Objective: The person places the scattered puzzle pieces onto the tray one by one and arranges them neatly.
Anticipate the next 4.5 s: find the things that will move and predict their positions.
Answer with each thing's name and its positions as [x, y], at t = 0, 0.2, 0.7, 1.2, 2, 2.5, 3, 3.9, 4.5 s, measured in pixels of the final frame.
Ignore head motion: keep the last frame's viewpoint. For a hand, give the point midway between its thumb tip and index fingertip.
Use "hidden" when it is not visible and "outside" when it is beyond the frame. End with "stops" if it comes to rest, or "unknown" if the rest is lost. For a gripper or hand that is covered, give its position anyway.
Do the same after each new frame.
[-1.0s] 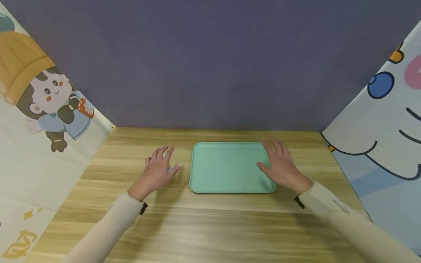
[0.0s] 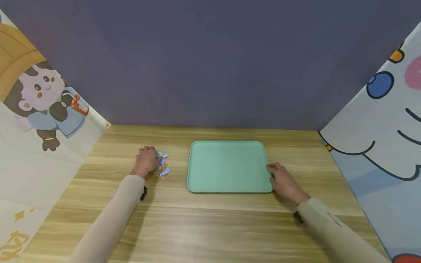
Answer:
light blue rectangular puzzle piece: [159, 154] [159, 154] [173, 149] [195, 152] [199, 151] stops
left hand: [158, 154] [158, 153] [176, 150] [199, 154] [199, 152] [171, 158] [161, 168] [161, 159] [163, 157]

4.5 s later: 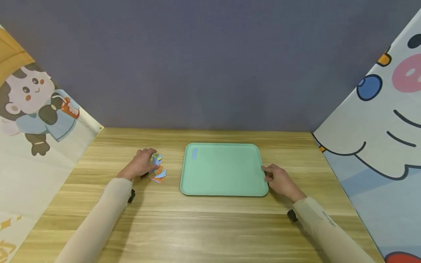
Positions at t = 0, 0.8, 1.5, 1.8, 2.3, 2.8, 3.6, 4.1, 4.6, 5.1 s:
blue puzzle piece with yellow tip: [157, 162] [161, 164] [173, 163] [186, 167] [193, 175] stops
left hand: [158, 160] [160, 163] [171, 165] [185, 168] [193, 177] [193, 177] [170, 169] [157, 168] [160, 166] [161, 164]

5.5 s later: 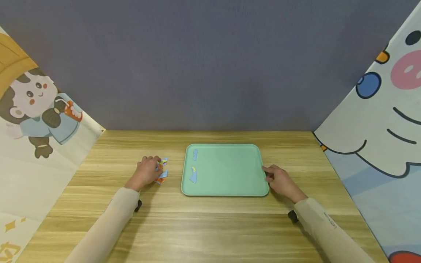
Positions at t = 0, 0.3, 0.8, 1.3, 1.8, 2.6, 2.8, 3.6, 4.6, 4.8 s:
small orange puzzle piece: [161, 167] [161, 167] [169, 161] [182, 155] [196, 151] hidden hidden [205, 155] stops
left hand: [162, 167] [161, 168] [170, 163] [182, 157] [196, 155] [203, 155] [205, 156] [195, 150] [159, 165] [158, 167]

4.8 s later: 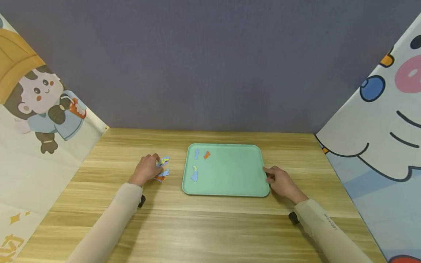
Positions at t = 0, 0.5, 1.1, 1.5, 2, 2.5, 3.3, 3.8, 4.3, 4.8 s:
yellow and blue patterned puzzle piece: [163, 161] [164, 161] [168, 166] [169, 164] [176, 160] [191, 163] [211, 167] [213, 168] [210, 171] [210, 171]
left hand: [160, 165] [160, 166] [164, 168] [164, 166] [172, 162] [187, 165] [206, 171] [210, 172] [206, 172] [196, 168]

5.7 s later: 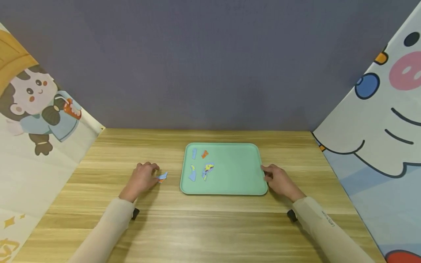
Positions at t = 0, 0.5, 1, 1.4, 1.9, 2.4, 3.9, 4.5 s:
light blue wedge puzzle piece: [163, 176] [162, 176] [162, 177] [163, 178] [166, 168] [181, 156] [223, 152] [219, 154]
left hand: [160, 176] [164, 179] [165, 180] [164, 180] [169, 171] [185, 159] [222, 154] [219, 152]

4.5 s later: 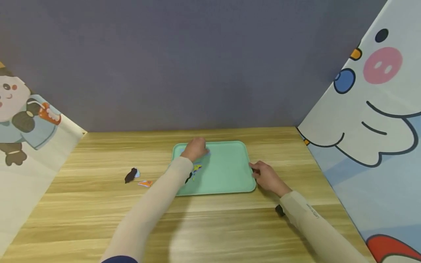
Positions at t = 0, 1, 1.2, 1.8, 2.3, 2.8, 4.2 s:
long orange puzzle piece: [145, 183] [145, 183] [145, 183] [145, 185] [146, 186] [159, 177] hidden
left hand: [207, 152] [172, 162] [164, 169] [154, 184] [147, 189] [161, 179] [214, 172]

